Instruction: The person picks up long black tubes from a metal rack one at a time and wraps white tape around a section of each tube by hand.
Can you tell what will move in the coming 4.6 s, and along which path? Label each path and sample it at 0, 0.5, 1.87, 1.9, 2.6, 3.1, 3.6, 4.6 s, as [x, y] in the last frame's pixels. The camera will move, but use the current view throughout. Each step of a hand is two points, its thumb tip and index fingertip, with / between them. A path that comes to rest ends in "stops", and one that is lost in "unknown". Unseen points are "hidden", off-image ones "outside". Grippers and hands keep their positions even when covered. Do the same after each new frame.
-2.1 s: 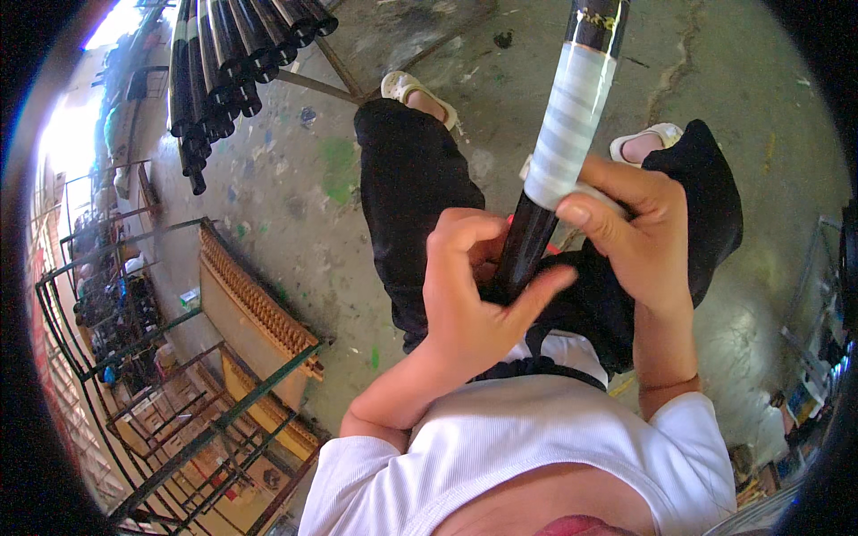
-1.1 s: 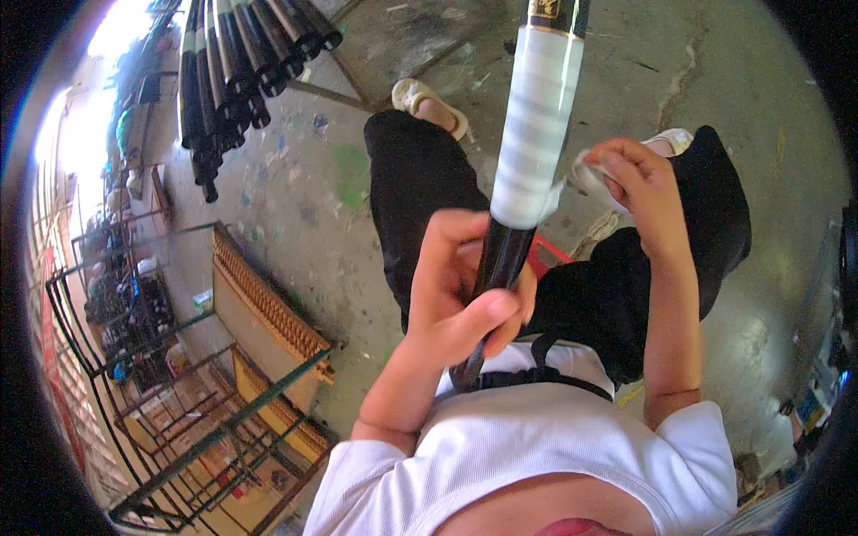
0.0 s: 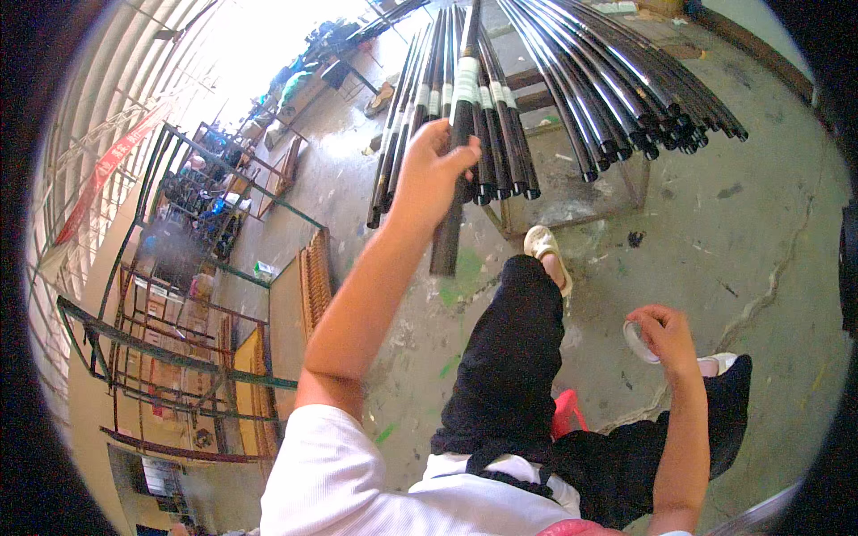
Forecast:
black tube with white tape band: [463, 114] [440, 86] hidden hidden hidden hidden hidden hidden
roll of white tape: [639, 342] [642, 338] hidden hidden hidden hidden hidden [436, 478]
left hand: [475, 148]/[473, 137] [457, 112]/[435, 104] [640, 414]/[672, 353] [645, 392]/[670, 335] [591, 276]/[597, 264] [582, 308]/[588, 295] [516, 405]/[525, 389] [439, 476]/[446, 458]
right hand: [641, 314]/[633, 321] [646, 313]/[639, 317] [613, 314]/[612, 314] [606, 313]/[605, 313] [572, 280]/[575, 277] [564, 312]/[570, 301] [508, 399]/[518, 390] [431, 486]/[435, 472]

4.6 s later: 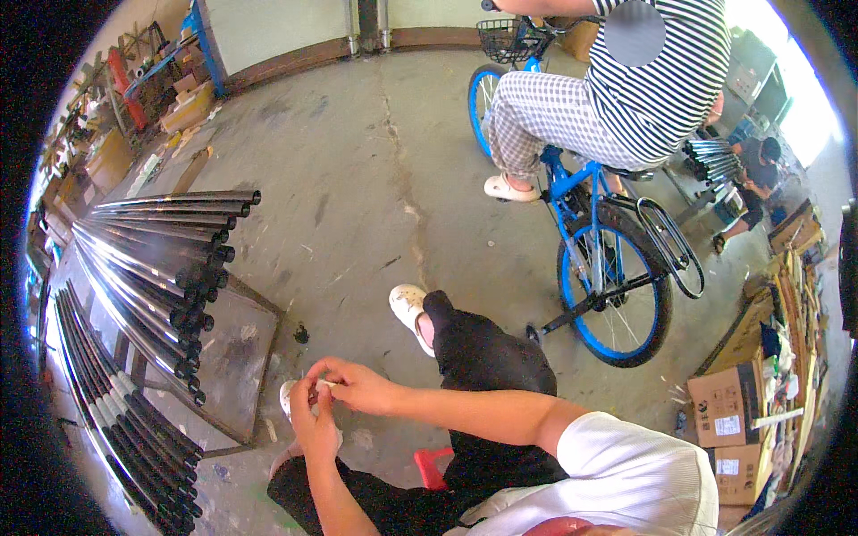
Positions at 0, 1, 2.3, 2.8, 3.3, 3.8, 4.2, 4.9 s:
roll of white tape: [326, 390] [348, 417] [372, 435] [370, 437] [375, 435] [377, 441] [374, 439] [369, 435]
left hand: [325, 388]/[315, 378] [337, 420]/[329, 417] [348, 419]/[342, 423] [344, 416]/[331, 423] [331, 415]/[321, 424] [348, 419]/[337, 429] stops
right hand: [323, 388]/[311, 378] [349, 424]/[337, 405] [356, 421]/[363, 422] [356, 424]/[354, 423] [365, 428]/[372, 429] [366, 432]/[361, 429] [365, 435]/[356, 424] [359, 436]/[354, 427]

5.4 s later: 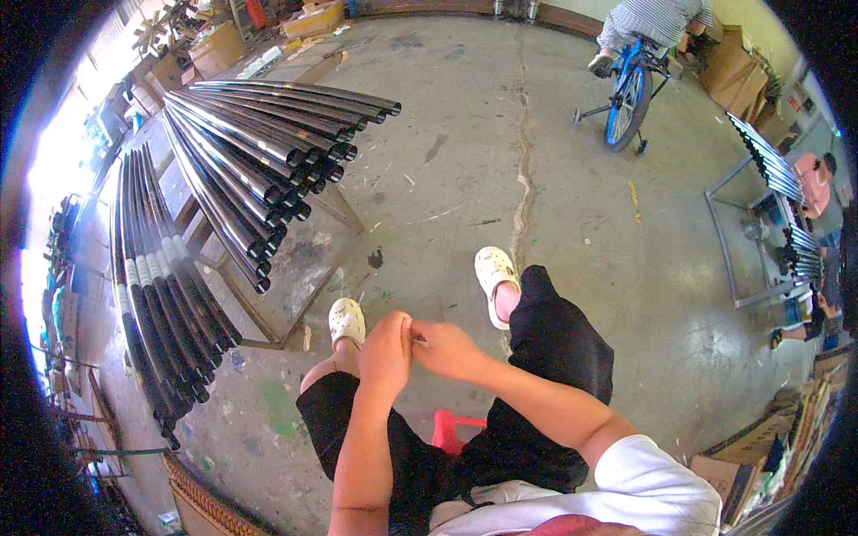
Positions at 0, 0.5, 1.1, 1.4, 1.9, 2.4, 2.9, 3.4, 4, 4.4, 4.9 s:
roll of white tape: [417, 343] [416, 343] [415, 342] [414, 343] [414, 341] [438, 335] [410, 339] [417, 334] [414, 341] [418, 359] [421, 347]
left hand: [407, 322]/[405, 328] [406, 322]/[405, 328] [407, 322]/[404, 327] [407, 323]/[405, 327] [406, 324]/[404, 328] [367, 451]/[365, 449] [404, 436]/[404, 434] [405, 408]/[405, 406] [378, 437]/[380, 435] [280, 406]/[276, 393] [295, 135]/[256, 134]
right hand: [412, 343]/[412, 334] [412, 343]/[413, 337] [413, 343]/[414, 337] [413, 343]/[414, 337] [414, 344]/[416, 339] [397, 360]/[397, 350] [378, 370]/[373, 356] [379, 360]/[375, 347] [384, 369]/[377, 357] [388, 384]/[394, 377] [397, 373]/[402, 365]

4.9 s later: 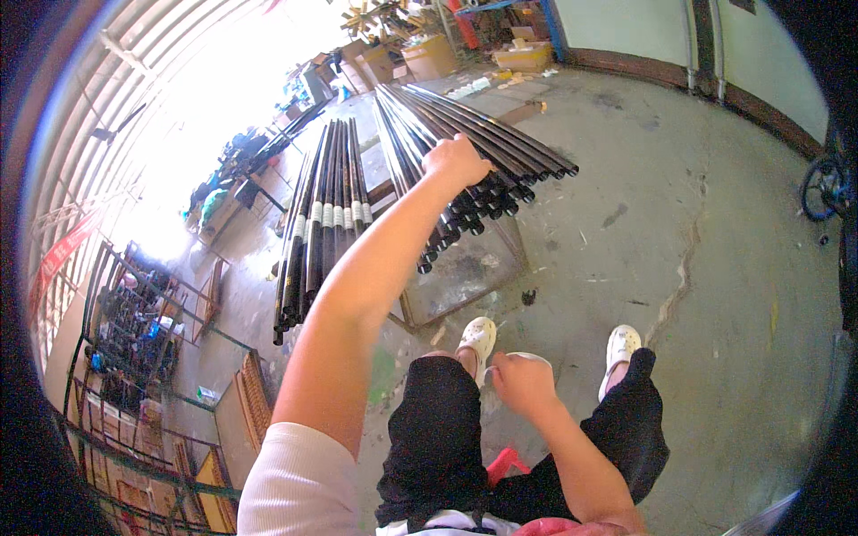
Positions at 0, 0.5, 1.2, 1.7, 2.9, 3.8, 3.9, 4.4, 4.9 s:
roll of white tape: [526, 362] [535, 360] [547, 371] [557, 442] [513, 486] [544, 461] [539, 454] [522, 438] [527, 437]
black tube with gold lettering: [446, 142] [424, 130] [453, 243] [459, 229] [434, 390] [545, 398] [541, 394] [523, 388] [531, 390]
left hand: [487, 160]/[457, 149] [459, 147]/[457, 152] [460, 329]/[472, 310] [414, 406]/[448, 408] [412, 502]/[415, 464] [484, 471]/[498, 426] [490, 465]/[501, 418] [485, 454]/[476, 410] [487, 455]/[492, 418]
right hand: [496, 373]/[503, 369] [506, 372]/[513, 369] [541, 369]/[546, 369] [580, 423]/[577, 427] [533, 477]/[531, 477] [527, 452]/[528, 455] [525, 450]/[528, 452] [505, 428]/[513, 439] [510, 425]/[514, 436]

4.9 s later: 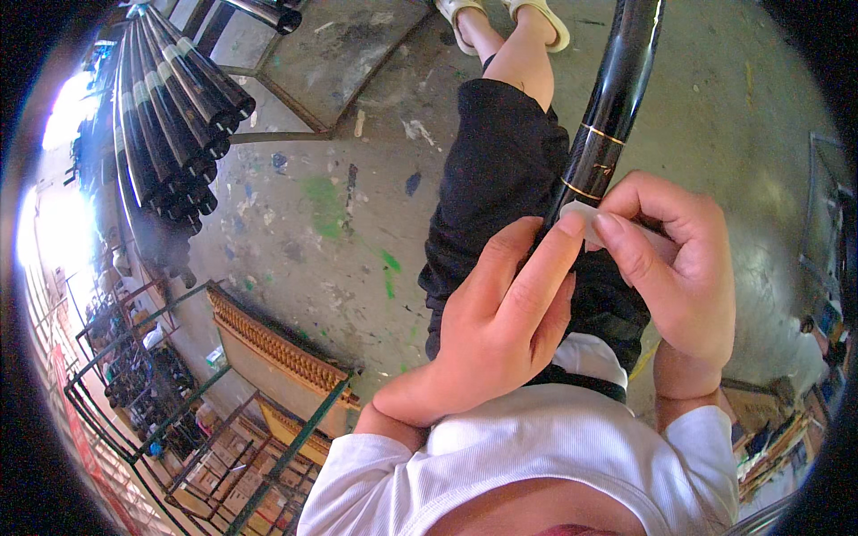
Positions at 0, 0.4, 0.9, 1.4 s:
roll of white tape: [641, 240] [653, 246] [657, 253] [657, 255]
black tube with gold lettering: [599, 141] [611, 147] [617, 150] [622, 153]
right hand: [605, 224]/[609, 239] [614, 225]/[622, 244] [623, 232]/[627, 251] [623, 231]/[629, 254]

